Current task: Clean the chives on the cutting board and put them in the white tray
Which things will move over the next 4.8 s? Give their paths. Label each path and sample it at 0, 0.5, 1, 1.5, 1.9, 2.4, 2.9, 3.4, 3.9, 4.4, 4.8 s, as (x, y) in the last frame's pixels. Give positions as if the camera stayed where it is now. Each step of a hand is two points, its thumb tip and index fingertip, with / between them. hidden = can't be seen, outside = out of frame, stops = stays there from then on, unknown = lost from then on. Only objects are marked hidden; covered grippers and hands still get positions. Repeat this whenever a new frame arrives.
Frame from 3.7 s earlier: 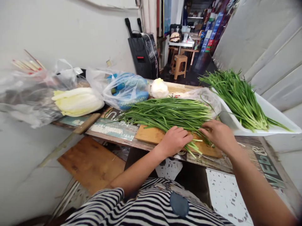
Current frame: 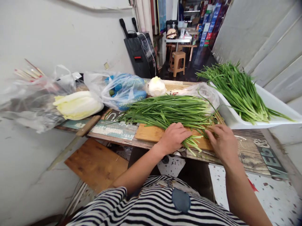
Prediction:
left hand: (186, 138)/(191, 134) (188, 137)/(192, 135) (186, 137)/(191, 135) (189, 137)/(191, 134) (190, 136)/(190, 131) (189, 135)/(189, 132) (189, 135)/(188, 132) (190, 137)/(189, 131) (189, 136)/(190, 129) (191, 138)/(191, 127) (191, 138)/(192, 133)
right hand: (206, 129)/(207, 131) (204, 126)/(202, 124) (200, 125)/(199, 125) (203, 133)/(201, 133) (200, 132)/(198, 132) (224, 122)/(224, 119) (203, 132)/(202, 133) (207, 131)/(205, 131) (202, 129)/(201, 130) (204, 134)/(203, 134) (203, 135)/(200, 134)

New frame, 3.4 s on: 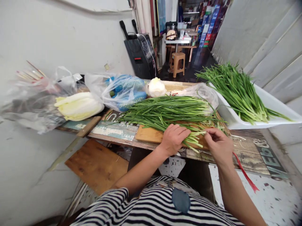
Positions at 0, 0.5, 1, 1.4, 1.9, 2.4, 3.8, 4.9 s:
right hand: (206, 131)/(205, 131) (202, 130)/(200, 130) (204, 134)/(202, 135) (202, 135)/(200, 134) (208, 129)/(206, 133) (207, 127)/(205, 128) (205, 116)/(203, 116) (206, 122)/(205, 121)

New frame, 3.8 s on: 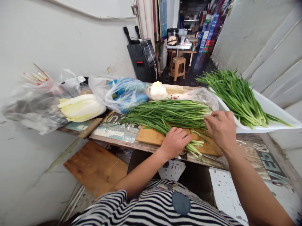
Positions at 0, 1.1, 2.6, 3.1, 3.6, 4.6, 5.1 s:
right hand: (206, 120)/(204, 120) (206, 125)/(206, 125) (200, 142)/(194, 141) (206, 133)/(207, 137) (200, 136)/(200, 137) (199, 143)/(198, 146) (207, 136)/(208, 139)

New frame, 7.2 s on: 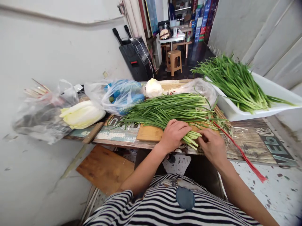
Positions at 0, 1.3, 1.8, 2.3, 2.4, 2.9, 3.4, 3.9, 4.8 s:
large bunch of chives: (164, 122) (164, 122) (154, 116) (107, 38) (118, 29) (256, 21) (240, 81) (239, 80) hidden
left hand: (190, 135)/(191, 129) (188, 132)/(190, 129) (180, 123)/(183, 118) outside outside (282, 46)/(286, 48) (246, 98)/(260, 96) (234, 89)/(247, 89) (186, 102)/(188, 99)
right hand: (198, 135)/(197, 137) (198, 129)/(203, 138) (167, 104)/(167, 95) (166, 106)/(167, 98) (165, 104)/(167, 96) (202, 146)/(197, 138) (217, 140)/(210, 134) (215, 143)/(209, 135) (194, 101)/(195, 101)

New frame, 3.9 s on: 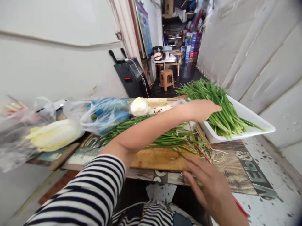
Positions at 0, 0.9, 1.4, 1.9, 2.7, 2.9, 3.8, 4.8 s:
small bunch of chives: hidden hidden hidden hidden (146, 119) (141, 122) (136, 125) (143, 128)
left hand: (207, 114)/(219, 114) (165, 124)/(169, 120) (167, 126)/(167, 119) (164, 124)/(163, 125) (159, 129)/(160, 127) (163, 127)/(162, 119) (155, 121)/(157, 119) (162, 127)/(167, 125)
right hand: (188, 173)/(183, 163) (172, 124)/(174, 123) (178, 122)/(178, 120) (178, 121)/(177, 119) (187, 116)/(190, 112) (169, 126)/(169, 120) (177, 120)/(177, 119) (176, 119)/(177, 122)

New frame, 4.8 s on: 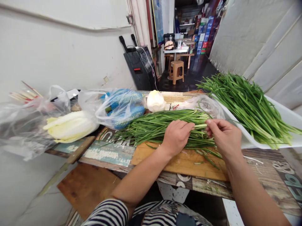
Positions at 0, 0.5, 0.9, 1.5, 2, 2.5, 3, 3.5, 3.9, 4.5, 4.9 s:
small bunch of chives: (165, 127) (161, 125) (164, 128) (149, 124) (162, 128) (162, 128) (162, 127) (163, 128) (163, 128) (162, 129) (159, 128)
left hand: (189, 128)/(194, 125) (177, 124)/(182, 117) (187, 128)/(191, 125) (169, 115)/(172, 109) (191, 128)/(195, 123) (183, 130)/(192, 129) (183, 130)/(191, 128) (186, 130)/(192, 130) (187, 130)/(192, 129) (184, 132)/(192, 130) (185, 124)/(187, 121)
right hand: (208, 120)/(206, 124) (196, 117)/(187, 110) (199, 129)/(196, 132) (204, 129)/(202, 129) (205, 127)/(203, 128) (203, 127)/(202, 129) (202, 128)/(198, 125) (213, 119)/(210, 123) (202, 126)/(201, 126) (209, 124)/(208, 124) (214, 124)/(212, 123)

